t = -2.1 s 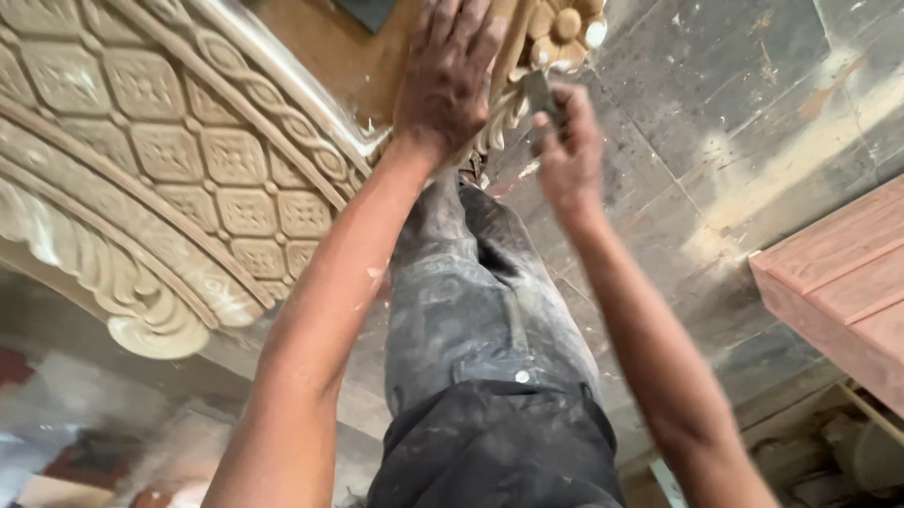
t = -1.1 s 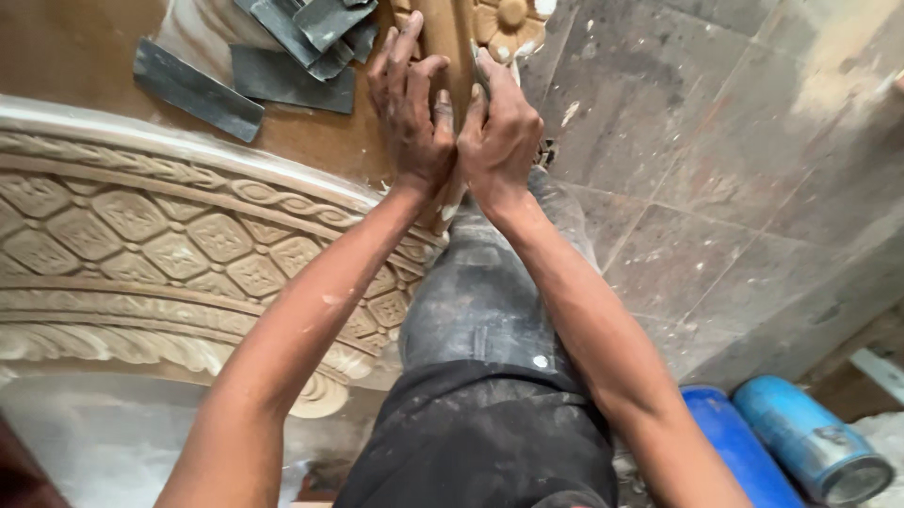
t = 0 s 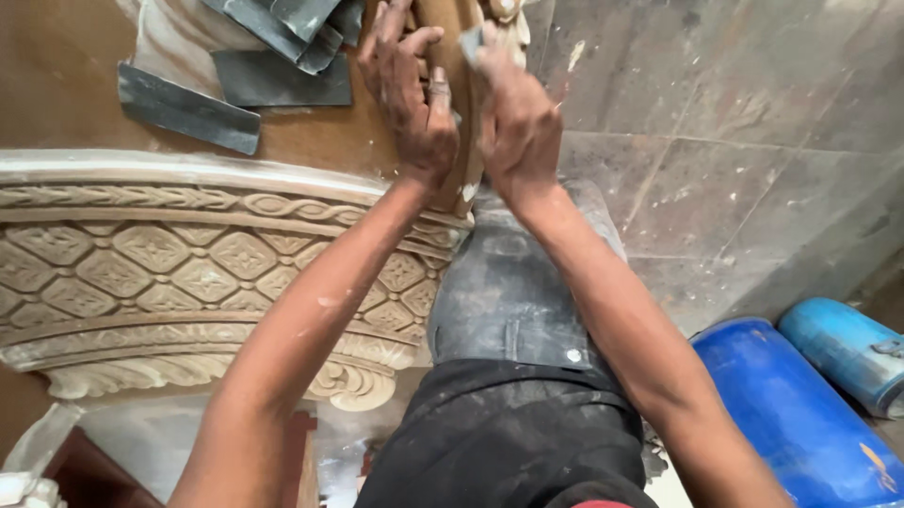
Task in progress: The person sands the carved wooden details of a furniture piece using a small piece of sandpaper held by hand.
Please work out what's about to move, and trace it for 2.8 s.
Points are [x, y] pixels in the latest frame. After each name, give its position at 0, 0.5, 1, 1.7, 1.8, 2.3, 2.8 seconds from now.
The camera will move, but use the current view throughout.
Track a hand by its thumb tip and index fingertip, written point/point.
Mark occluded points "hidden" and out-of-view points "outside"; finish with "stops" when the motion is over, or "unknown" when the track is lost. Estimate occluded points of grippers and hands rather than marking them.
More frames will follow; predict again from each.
small folded gray sandpaper piece: [473, 45] [472, 82] [484, 218] [517, 22] [514, 21] [505, 16] [489, 6]
left hand: [440, 77]/[438, 40] [438, 81]/[439, 44] [442, 76]/[443, 47] [446, 68]/[448, 38] [445, 64]/[447, 37] [451, 61]/[449, 36] [447, 69]/[452, 42]
right hand: [494, 94]/[486, 59] [495, 122]/[486, 84] [510, 238]/[490, 217] [539, 45]/[524, 34] [541, 27]/[536, 18] [536, 38]/[513, 23] [518, 25]/outside

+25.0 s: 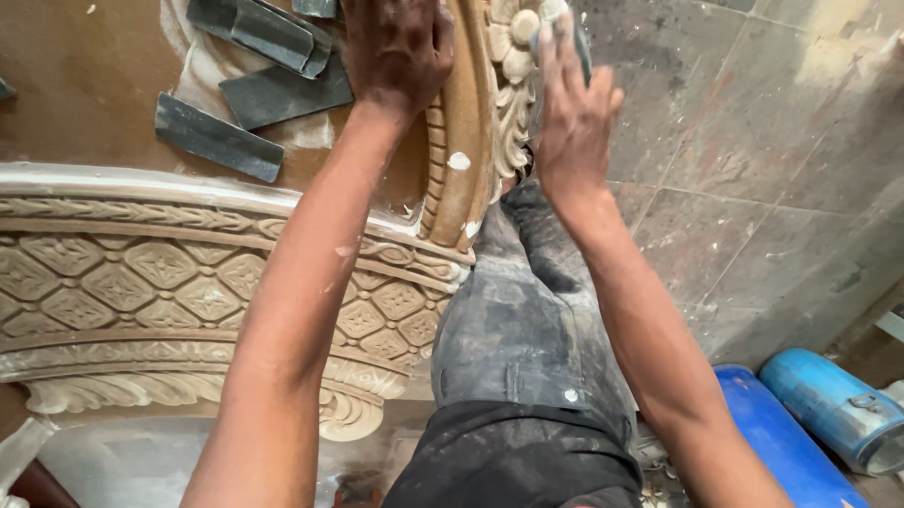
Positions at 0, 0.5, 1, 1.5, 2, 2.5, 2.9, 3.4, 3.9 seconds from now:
small folded gray sandpaper piece: [572, 42] [573, 16] [529, 21] outside [517, 50] [486, 62] [490, 99] [531, 150] [542, 153]
right hand: [578, 99]/[553, 28] [558, 64]/outside [536, 69]/outside [549, 50]/outside [540, 67]/[524, 3] [507, 103]/[489, 32] [508, 140]/[488, 76] [542, 174]/[514, 132] [565, 139]/[552, 138]

